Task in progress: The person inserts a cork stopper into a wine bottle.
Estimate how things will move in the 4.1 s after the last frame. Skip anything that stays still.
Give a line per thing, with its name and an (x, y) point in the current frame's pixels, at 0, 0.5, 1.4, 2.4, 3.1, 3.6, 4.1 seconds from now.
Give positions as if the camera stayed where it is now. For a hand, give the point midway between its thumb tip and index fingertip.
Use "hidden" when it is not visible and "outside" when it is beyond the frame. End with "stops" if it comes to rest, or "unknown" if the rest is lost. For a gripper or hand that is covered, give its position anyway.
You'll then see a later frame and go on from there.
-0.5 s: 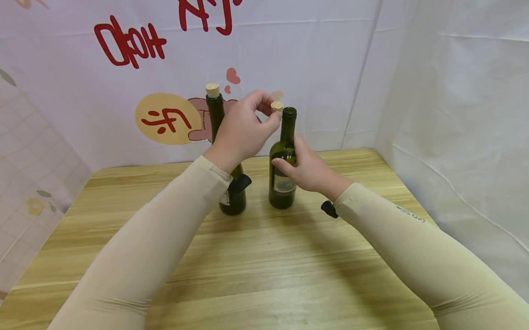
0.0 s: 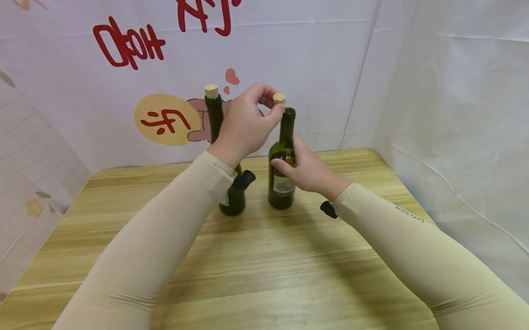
light tan cork stopper: (279, 100) (283, 99) (288, 100) stops
left hand: (282, 102) (287, 101) (291, 104) stops

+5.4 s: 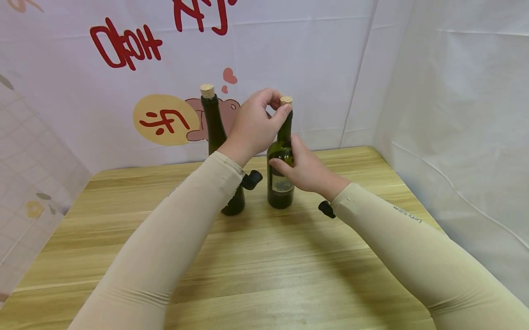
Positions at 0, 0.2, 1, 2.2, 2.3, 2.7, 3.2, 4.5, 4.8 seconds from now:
left hand: (290, 106) (290, 106) (290, 106) (285, 112) (283, 114) (279, 132) (276, 161) (221, 218) (206, 212)

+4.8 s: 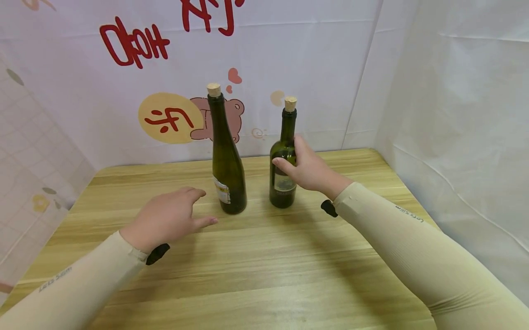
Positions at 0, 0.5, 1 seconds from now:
left hand: (209, 210) (201, 196) (198, 192)

